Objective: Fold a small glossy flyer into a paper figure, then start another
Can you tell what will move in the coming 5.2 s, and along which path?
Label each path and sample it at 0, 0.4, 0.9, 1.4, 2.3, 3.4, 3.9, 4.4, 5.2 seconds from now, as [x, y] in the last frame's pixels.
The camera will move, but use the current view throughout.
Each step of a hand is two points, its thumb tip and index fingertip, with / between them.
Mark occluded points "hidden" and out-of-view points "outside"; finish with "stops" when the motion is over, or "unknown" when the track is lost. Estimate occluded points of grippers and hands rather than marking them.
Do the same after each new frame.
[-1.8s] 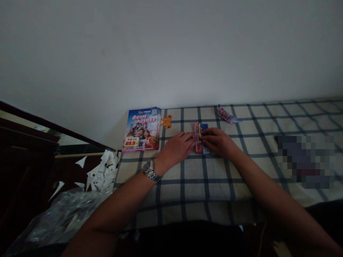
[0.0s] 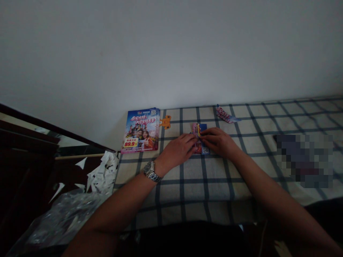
right hand: [204, 141]/[200, 141] [203, 142]/[200, 141] [203, 141]/[202, 140] [203, 140]/[203, 140] [203, 135]/[203, 138] [202, 128]/[202, 130] [202, 127]/[202, 129] [202, 127]/[202, 128] [204, 130]/[204, 131]

